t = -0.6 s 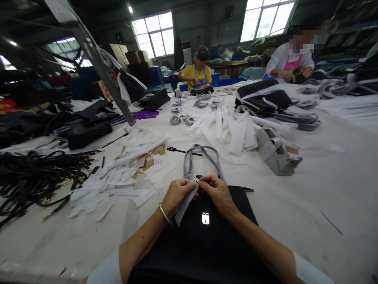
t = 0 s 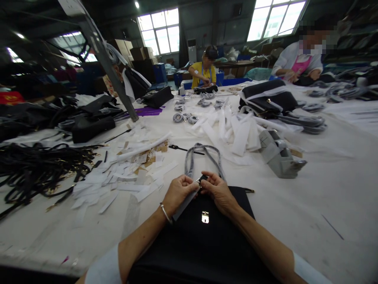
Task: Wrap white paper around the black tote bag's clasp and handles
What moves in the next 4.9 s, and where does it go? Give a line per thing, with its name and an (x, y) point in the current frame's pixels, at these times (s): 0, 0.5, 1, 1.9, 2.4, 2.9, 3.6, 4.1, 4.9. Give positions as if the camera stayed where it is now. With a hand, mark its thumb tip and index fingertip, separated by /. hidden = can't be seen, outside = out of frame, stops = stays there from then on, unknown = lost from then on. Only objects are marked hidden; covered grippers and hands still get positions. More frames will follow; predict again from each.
white paper sleeve: (185, 203) (195, 185) (186, 202) (189, 202) (189, 205) (186, 205) (184, 206) (186, 206) (187, 207)
left hand: (200, 184)/(194, 185) (200, 187)/(194, 175) (202, 186)/(198, 196) (204, 189)/(199, 192) (205, 192)/(202, 196) (202, 191)/(196, 195) (200, 189)/(195, 194) (202, 191)/(197, 194) (202, 197)/(199, 200)
right hand: (202, 181)/(203, 173) (198, 184)/(200, 177) (202, 180)/(200, 177) (204, 177)/(208, 178) stops

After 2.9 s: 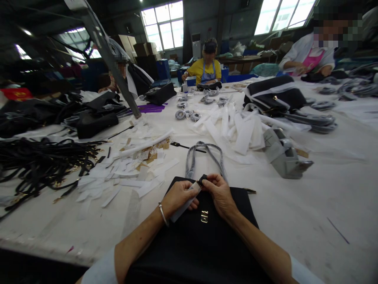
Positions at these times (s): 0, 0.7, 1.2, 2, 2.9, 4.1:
black tote bag: (203, 237) (201, 229) (203, 237) (203, 239) stops
white paper sleeve: (186, 203) (184, 203) (186, 204) (187, 204) (185, 211) (188, 203)

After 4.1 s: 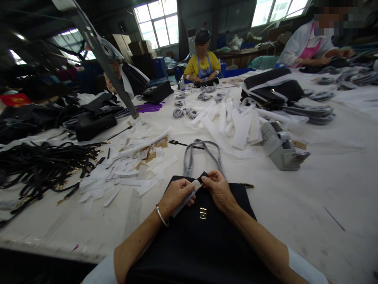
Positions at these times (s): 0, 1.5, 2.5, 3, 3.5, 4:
white paper sleeve: (187, 198) (189, 204) (185, 206) (185, 205) (186, 205) (188, 200)
left hand: (197, 183)/(194, 189) (203, 187)/(201, 194) (201, 192)/(197, 194) (200, 187)/(197, 191) (200, 188)/(196, 188) (200, 189)/(198, 193)
right hand: (203, 177)/(209, 175) (202, 179)/(208, 176) (201, 181)/(207, 179) (199, 181)/(206, 182) (198, 182)/(206, 183) (199, 181)/(204, 179)

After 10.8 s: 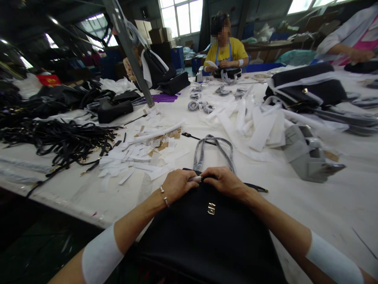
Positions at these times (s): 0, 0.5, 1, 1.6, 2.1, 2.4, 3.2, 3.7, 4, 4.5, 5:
white paper sleeve: (196, 179) (196, 178) (196, 177) (197, 176) (190, 178) (188, 180) (190, 184) (190, 186) (190, 182) (194, 183) (192, 186)
left hand: (197, 185)/(197, 181) (198, 180)/(195, 180) (197, 180)/(197, 180) (199, 181)/(196, 178) (189, 173)/(188, 167) (174, 182)/(175, 183) (187, 184)/(188, 186) (194, 186)/(192, 174) (182, 178)/(180, 181) (191, 184)/(186, 190) (189, 191)/(186, 195)
right hand: (205, 180)/(199, 178) (206, 177)/(199, 174) (205, 178)/(199, 176) (205, 178)/(198, 171) (203, 172)/(204, 174) (202, 173)/(203, 175) (196, 182)/(194, 184) (193, 191)/(187, 185) (197, 184)/(195, 183) (203, 178)/(201, 172) (202, 187)/(200, 188)

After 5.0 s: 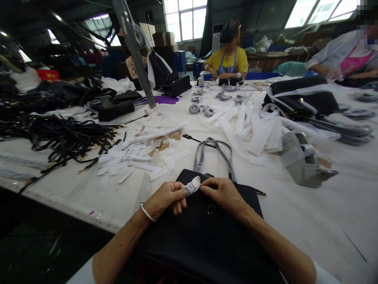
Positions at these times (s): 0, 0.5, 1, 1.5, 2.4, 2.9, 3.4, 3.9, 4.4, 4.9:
black tote bag: (207, 230) (206, 231) (206, 231) (206, 232) (204, 231) (199, 231) (202, 226) (203, 227) stops
white paper sleeve: (193, 186) (195, 195) (194, 199) (194, 199) (196, 196) (211, 178) (227, 160) (224, 164) (223, 170) (225, 169)
left hand: (190, 191)/(187, 196) (192, 201)/(191, 203) (193, 208)/(198, 193) (193, 209)/(199, 194) (193, 194)/(197, 189) (227, 150)/(216, 151) (217, 170)/(219, 172) (223, 168)/(220, 170) (221, 174)/(219, 177) (215, 175)/(213, 174)
right hand: (203, 188)/(201, 189) (200, 190)/(202, 194) (201, 194)/(201, 197) (201, 197)/(201, 196) (207, 196)/(207, 197) (212, 164)/(214, 161) (236, 153)/(240, 158) (233, 159)/(236, 161) (231, 163)/(230, 167) (238, 163)/(237, 167)

